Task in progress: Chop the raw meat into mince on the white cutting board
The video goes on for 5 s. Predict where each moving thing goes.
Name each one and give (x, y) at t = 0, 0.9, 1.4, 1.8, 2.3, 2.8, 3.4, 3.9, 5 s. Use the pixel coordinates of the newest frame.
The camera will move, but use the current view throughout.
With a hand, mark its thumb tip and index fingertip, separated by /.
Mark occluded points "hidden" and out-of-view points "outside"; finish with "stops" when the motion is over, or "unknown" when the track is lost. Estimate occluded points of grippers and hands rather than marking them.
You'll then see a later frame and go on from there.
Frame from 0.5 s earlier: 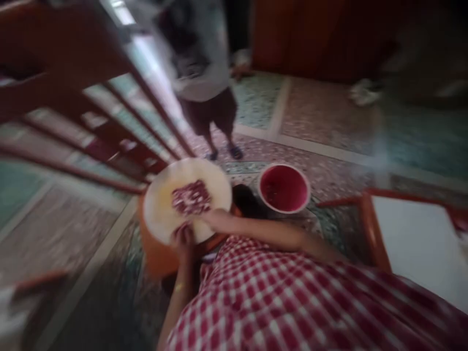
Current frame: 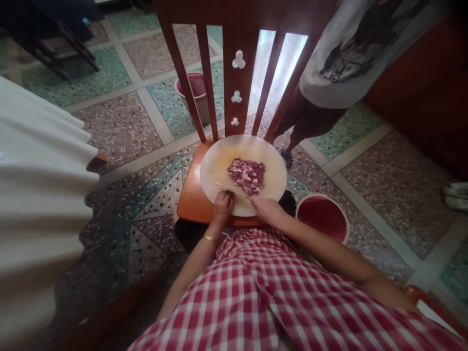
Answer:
steel cleaver with black handle: (233, 192) (231, 188) (211, 181) (231, 188) (216, 191) (226, 193) (231, 188) (210, 186) (245, 165)
right hand: (253, 205)/(252, 204) (250, 202)/(249, 201) (231, 194)/(230, 191) (252, 202)/(251, 199) (236, 200)/(230, 193) (244, 204)/(237, 196) (251, 202)/(250, 200) (231, 196)/(230, 195) (254, 181)/(255, 177)

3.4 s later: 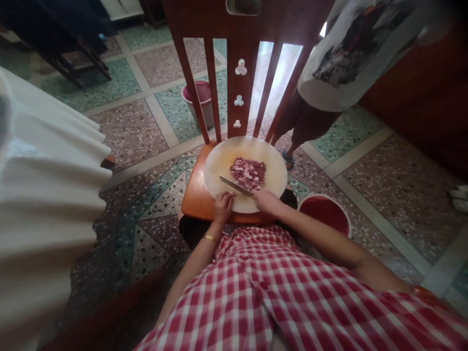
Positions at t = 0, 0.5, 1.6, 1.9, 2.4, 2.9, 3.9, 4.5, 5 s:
steel cleaver with black handle: (235, 185) (215, 182) (248, 163) (248, 151) (236, 145) (241, 170) (243, 160) (244, 168) (248, 148)
right hand: (253, 198)/(253, 197) (235, 192)/(233, 192) (257, 179)/(257, 176) (259, 167)/(259, 166) (251, 166)/(250, 164) (260, 193)/(258, 184) (263, 191)/(259, 178) (262, 192)/(258, 179) (266, 184)/(263, 170)

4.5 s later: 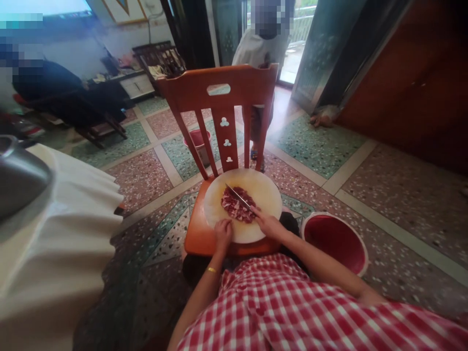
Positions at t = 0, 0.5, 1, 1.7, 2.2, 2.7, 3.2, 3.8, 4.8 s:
steel cleaver with black handle: (238, 197) (238, 180) (245, 189) (248, 191) (238, 178) (238, 196) (229, 192) (235, 200) (231, 200)
right hand: (257, 217)/(252, 205) (259, 210)/(254, 197) (262, 209)/(257, 198) (264, 210)/(259, 199) (260, 207)/(255, 193) (258, 216)/(253, 204) (256, 220)/(249, 206) stops

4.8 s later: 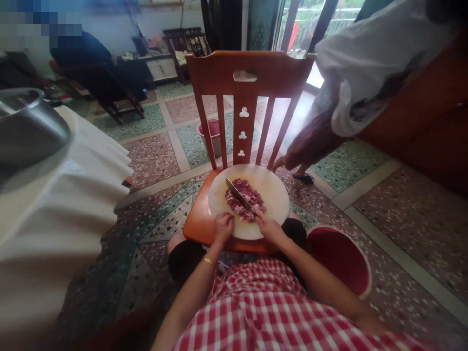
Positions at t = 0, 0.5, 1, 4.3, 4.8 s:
steel cleaver with black handle: (237, 194) (237, 194) (239, 192) (252, 197) (252, 197)
left hand: (230, 219)/(234, 218) (230, 219)/(234, 217) (231, 220)/(235, 218) (237, 214)/(233, 208) (207, 217)/(208, 211)

